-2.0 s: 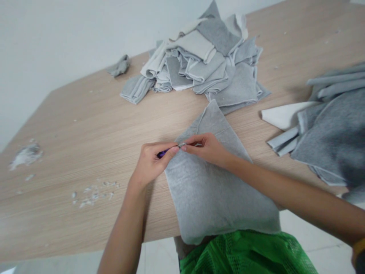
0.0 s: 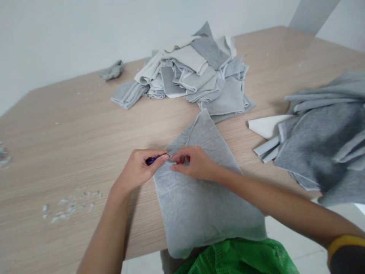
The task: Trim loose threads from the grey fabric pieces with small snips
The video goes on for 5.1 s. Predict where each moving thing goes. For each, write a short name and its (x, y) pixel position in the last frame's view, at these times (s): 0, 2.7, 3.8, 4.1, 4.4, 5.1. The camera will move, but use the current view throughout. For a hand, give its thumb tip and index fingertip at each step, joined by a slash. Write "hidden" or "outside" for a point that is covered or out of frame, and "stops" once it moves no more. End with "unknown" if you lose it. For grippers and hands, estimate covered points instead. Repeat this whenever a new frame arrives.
purple-handled thread snips: (156, 158) (172, 150) (157, 151) stops
light grey fabric square: (205, 194) (210, 199) (201, 189) (200, 186) (201, 186) (203, 188)
left hand: (168, 159)/(171, 156) (177, 149)/(174, 144) (167, 145)/(173, 146) stops
right hand: (171, 168)/(171, 163) (96, 154)/(94, 149) (189, 154)/(188, 154) (190, 156)/(186, 156) (193, 158)/(186, 159) (190, 153)/(186, 155)

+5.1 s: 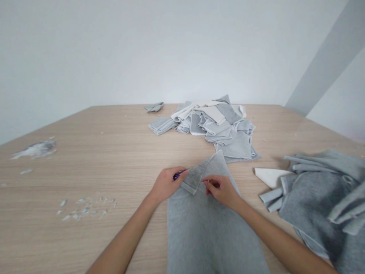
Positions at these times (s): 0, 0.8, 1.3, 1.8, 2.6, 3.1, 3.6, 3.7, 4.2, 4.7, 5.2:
purple-handled thread snips: (178, 174) (185, 186) (184, 183) (188, 184) (187, 183) (188, 186) stops
left hand: (187, 172)/(190, 174) (189, 192)/(190, 193) (193, 186)/(191, 187) (199, 187)/(200, 187) (197, 185)/(201, 180) (198, 187)/(204, 183) (200, 187)/(204, 185) stops
right hand: (205, 184)/(200, 185) (199, 196)/(196, 191) (197, 190)/(197, 184) (200, 185)/(197, 187) (202, 185)/(200, 188) (203, 187)/(202, 189) (204, 188)/(201, 189) (203, 188)/(202, 190) (202, 189)/(203, 190) stops

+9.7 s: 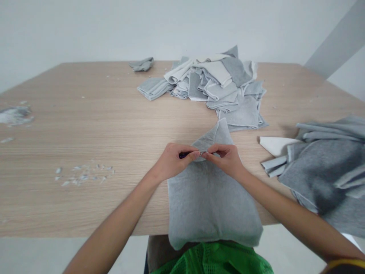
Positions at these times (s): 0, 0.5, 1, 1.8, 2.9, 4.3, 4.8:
purple-handled thread snips: (185, 154) (184, 153) (185, 153) (184, 154) (176, 146) (185, 148) (189, 150)
left hand: (200, 154)/(201, 157) (198, 153)/(198, 157) (199, 154)/(200, 155) (199, 154)/(198, 158) (191, 147)/(192, 147) (192, 150)/(190, 150) (194, 152)/(192, 150)
right hand: (202, 156)/(204, 158) (203, 154)/(205, 155) (204, 155)/(205, 157) (205, 155)/(205, 158) (200, 158)/(201, 158) (253, 174)/(247, 178) (214, 173)/(212, 173)

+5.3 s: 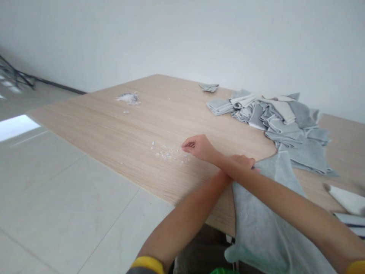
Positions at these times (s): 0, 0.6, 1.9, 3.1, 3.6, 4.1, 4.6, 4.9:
purple-handled thread snips: (252, 167) hidden (238, 149) (245, 160) (241, 150) (242, 148) (267, 201) (250, 206)
light grey fabric square: (274, 217) (274, 217) (266, 203) (277, 191) (267, 176) (266, 176) (270, 171) (271, 173)
left hand: (258, 172)/(250, 168) (260, 167)/(258, 162) (246, 152)/(240, 155) (253, 165)/(244, 157) (248, 154)/(242, 148) (251, 151)/(248, 145) (278, 219)/(271, 191) (250, 208)/(246, 199)
right hand: (187, 149)/(182, 151) (221, 145)/(210, 142) outside (289, 238)/(276, 242) (297, 240)/(282, 229) (296, 242)/(298, 223) (297, 238)/(290, 223) (328, 246)/(317, 231)

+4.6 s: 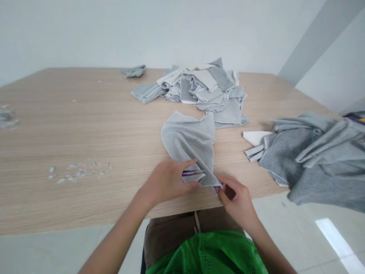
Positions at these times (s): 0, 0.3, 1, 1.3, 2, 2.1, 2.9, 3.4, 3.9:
purple-handled thread snips: (192, 173) (186, 182) (160, 193) (150, 199) (221, 193) (217, 192) (209, 188) (211, 190) (213, 185)
light grey fabric square: (191, 145) (192, 146) (188, 152) (192, 155) (193, 152) (194, 151) (192, 151) (193, 151) (195, 150)
left hand: (198, 184)/(196, 161) (183, 185)/(184, 177) (160, 192)/(165, 180) (170, 198)/(167, 173) (218, 193)/(226, 187) (218, 192)/(224, 187) (219, 184)/(220, 189) (218, 187)/(216, 174) (219, 187)/(221, 173)
right hand: (217, 189)/(213, 180) (232, 184)/(224, 178) (241, 179)/(239, 179) (244, 182)/(237, 179) (240, 190)/(231, 186) (238, 192)/(231, 184) (226, 182)/(221, 183) (228, 181)/(223, 183) (230, 181)/(225, 182)

